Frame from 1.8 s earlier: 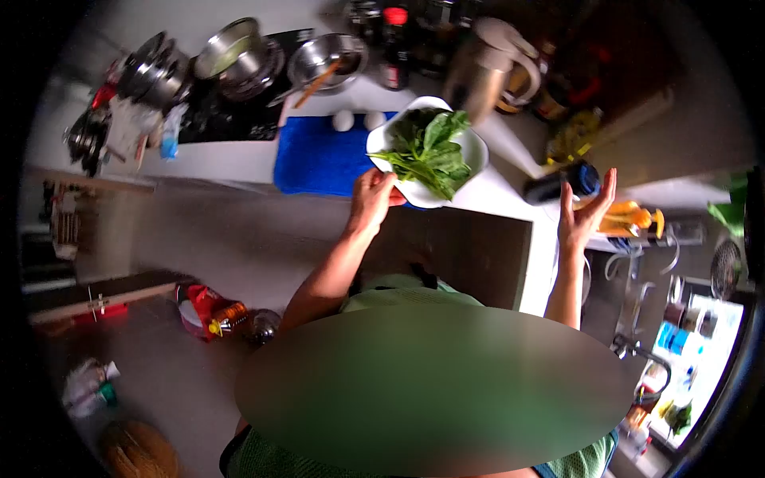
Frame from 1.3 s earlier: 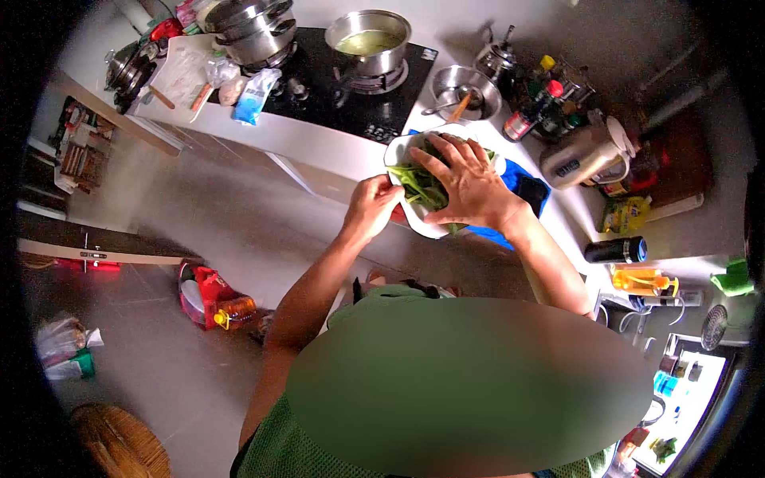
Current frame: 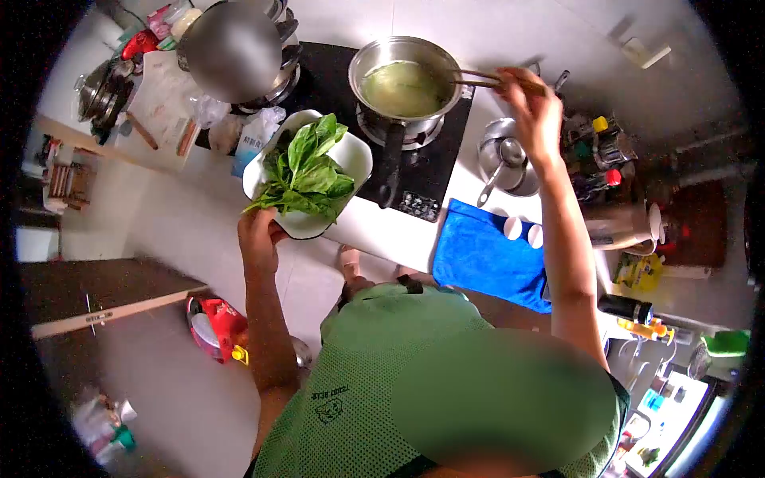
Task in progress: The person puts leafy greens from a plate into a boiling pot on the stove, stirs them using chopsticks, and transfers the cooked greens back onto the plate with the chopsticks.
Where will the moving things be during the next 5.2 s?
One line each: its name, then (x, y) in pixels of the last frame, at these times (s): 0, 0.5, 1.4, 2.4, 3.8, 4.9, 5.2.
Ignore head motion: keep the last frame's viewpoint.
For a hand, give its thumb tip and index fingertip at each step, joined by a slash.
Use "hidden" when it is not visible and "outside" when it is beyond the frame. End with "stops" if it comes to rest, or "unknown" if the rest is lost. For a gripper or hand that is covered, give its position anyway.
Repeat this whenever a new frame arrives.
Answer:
white square plate: (307, 174) (272, 142) (287, 139) (285, 149) stops
bunch of leafy greens: (305, 172) (266, 135) (281, 133) (280, 143) stops
pair of wooden chopsticks: (490, 80) (404, 65) (435, 67) (446, 65) (401, 64) (411, 71) (442, 70)
left hand: (268, 208)/(276, 200) (234, 164)/(245, 161) (247, 160)/(255, 155) (248, 173)/(255, 168) stops
right hand: (509, 81)/(504, 77) (416, 57)/(413, 59) (426, 52)/(436, 65) (439, 59)/(445, 60) (411, 49)/(413, 57) (423, 58)/(426, 61) (438, 60)/(443, 65)

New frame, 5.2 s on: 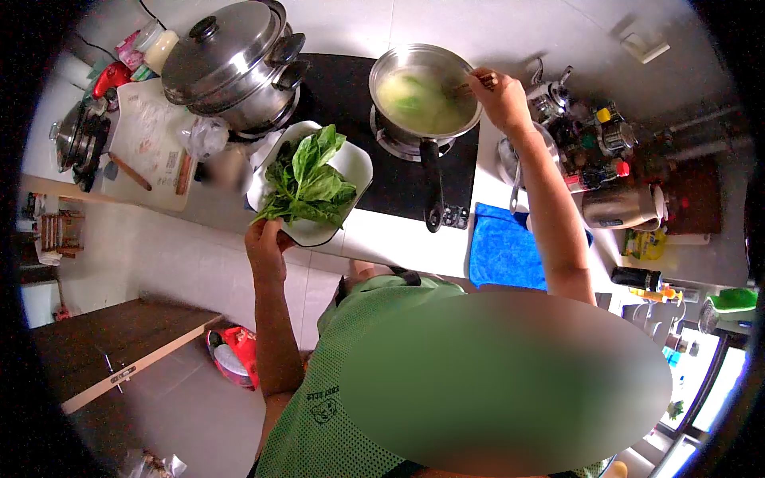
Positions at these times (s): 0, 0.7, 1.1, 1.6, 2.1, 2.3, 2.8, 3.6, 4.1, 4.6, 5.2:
white square plate: (310, 184) (312, 183) (312, 180) (338, 127) (372, 113) (381, 116) (331, 133) (336, 126) (388, 118) (408, 127) (558, 197)
bunch of leafy greens: (307, 180) (309, 179) (309, 175) (342, 122) (368, 114) (383, 109) (423, 77) (430, 92) stops
pair of wooden chopsticks: (471, 84) (465, 88) (466, 91) (409, 44) (424, 83) (434, 81) (483, 80) (426, 99) (502, 105) (616, 197) (599, 292)
left hand: (274, 218)/(280, 210) (277, 216)/(282, 206) (276, 214)/(282, 204) (296, 150)/(305, 149) (332, 124)/(340, 126) (341, 131)/(349, 134) (294, 162)/(303, 160) (301, 153)/(310, 151) (339, 138)/(347, 134) (357, 136)/(362, 136) (529, 188)/(528, 186)
right hand: (470, 75)/(470, 78) (477, 77)/(473, 79) (472, 86)/(470, 86) (415, 57)/(393, 38) (379, 124)/(351, 82) (394, 111)/(374, 83) (425, 77)/(426, 56) (362, 118)/(371, 106) (446, 102)/(445, 89) (608, 204)/(613, 206) (597, 263)/(597, 262)

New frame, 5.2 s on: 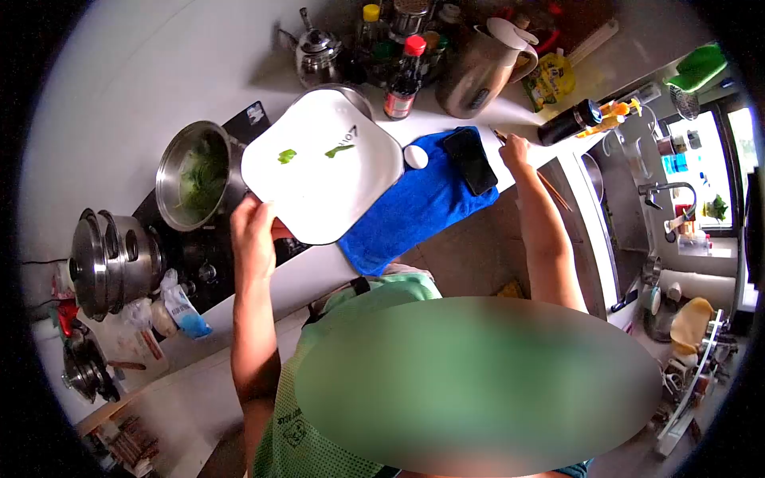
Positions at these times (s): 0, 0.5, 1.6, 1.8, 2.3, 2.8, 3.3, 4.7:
white square plate: (323, 166) (349, 149) (176, 276) (169, 288) (180, 306) (192, 310) stops
pair of wooden chopsticks: (533, 171) (529, 152) (177, 208) (191, 150) (134, 143) (163, 183) (183, 141) (191, 172)
left hand: (271, 200)/(280, 192) (300, 182)/(310, 174) (166, 303)/(174, 294) (166, 324)/(174, 314) (183, 344)/(184, 332) (194, 346)/(197, 337) stops
right hand: (507, 146)/(507, 144) (501, 133)/(506, 132) (156, 238)/(155, 227) (159, 182)/(165, 167) (118, 149)/(127, 136) (144, 168)/(160, 163) (172, 125)/(182, 122) (179, 170)/(191, 161)

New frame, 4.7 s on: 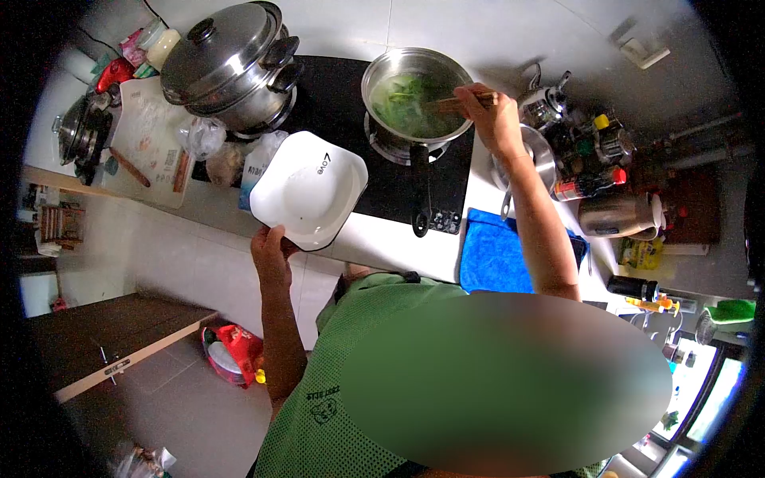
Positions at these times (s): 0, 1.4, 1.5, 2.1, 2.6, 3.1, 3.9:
pair of wooden chopsticks: (460, 102) (480, 92) (466, 96) (440, 94) (483, 94) (430, 98) (453, 90)
right hand: (460, 91)/(463, 94) (472, 69)/(485, 84) (458, 74)/(470, 89) (454, 80)/(454, 85) (478, 84)/(481, 88) (441, 82)/(440, 86) (455, 88)/(453, 85)

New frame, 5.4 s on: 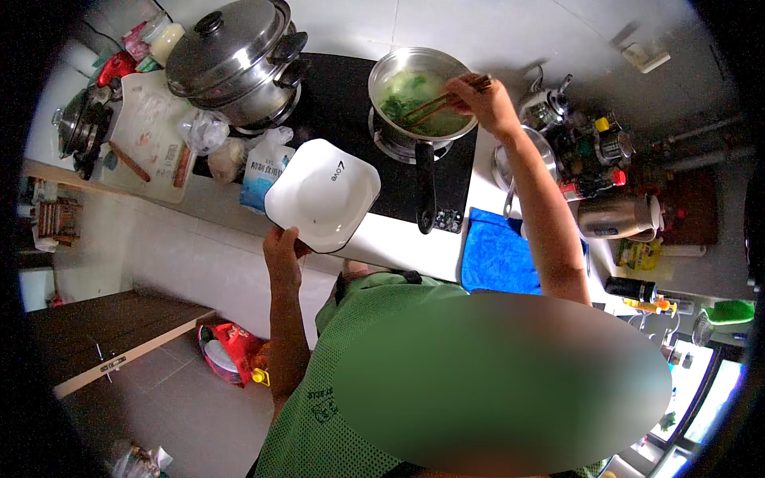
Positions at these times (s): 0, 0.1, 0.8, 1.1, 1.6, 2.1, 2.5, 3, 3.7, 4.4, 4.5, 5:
white square plate: (323, 196) (321, 196) (316, 198) (317, 197) (317, 195) (315, 198) (320, 200) (320, 198) (330, 200) (434, 236) (452, 243) (486, 246)
pair of wooden chopsticks: (443, 100) (457, 92) (427, 95) (469, 77) (458, 103) (460, 73) (480, 98) (475, 78) (460, 95) (468, 116) (476, 116) (517, 107)
left hand: (292, 227)/(296, 222) (293, 228)/(296, 223) (288, 231)/(291, 223) (289, 227)/(292, 220) (289, 225)/(293, 219) (287, 230)/(291, 222) (292, 229)/(295, 222) (292, 228)/(295, 221) (300, 225)/(305, 224) (402, 237)/(403, 242) (421, 243)/(420, 248) (456, 248)/(453, 253)
right hand: (452, 84)/(447, 89) (464, 72)/(462, 82) (441, 82)/(436, 85) (476, 64)/(473, 67) (467, 86)/(464, 90) (469, 64)/(466, 66) (474, 81)/(479, 89) (488, 67)/(487, 69) (469, 84)/(465, 85) (484, 97)/(473, 102) (491, 103)/(485, 105) (539, 92)/(519, 96)

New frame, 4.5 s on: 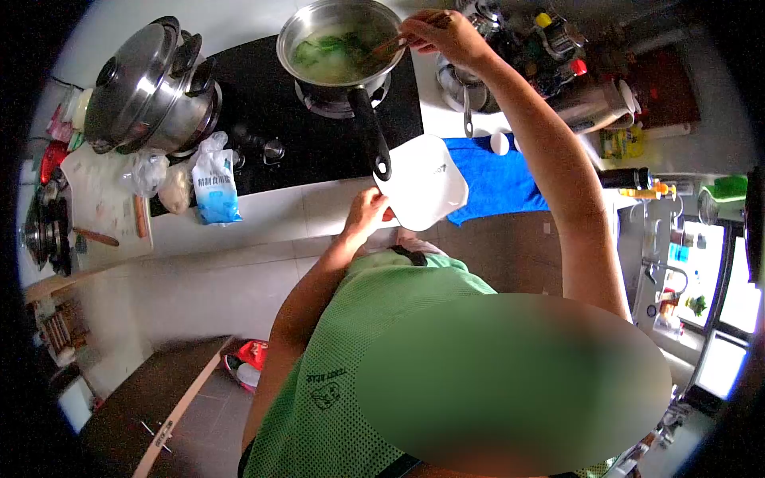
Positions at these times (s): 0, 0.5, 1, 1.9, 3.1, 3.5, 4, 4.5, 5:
white square plate: (421, 182) (459, 174) stops
pair of wooden chopsticks: (397, 42) (440, 20) (458, 13) (343, 48) (342, 48) (387, 21) (334, 45) (387, 12) (368, 36)
steel ladle: (466, 105) (466, 105) (488, 91) (472, 76) stops
left hand: (389, 193)/(391, 199) (429, 186)/(428, 191) (493, 130)/(488, 139) (340, 152)/(358, 150) (284, 155)/(257, 147) (283, 152)/(261, 146) (283, 156)/(260, 150) stops
right hand: (408, 22)/(403, 28) outside/(439, 9) outside/(460, 2) (352, 28)/(347, 33) (357, 30)/(352, 33) (384, 17)/(381, 18) (344, 25)/(342, 31) outside (377, 18)/(376, 22)

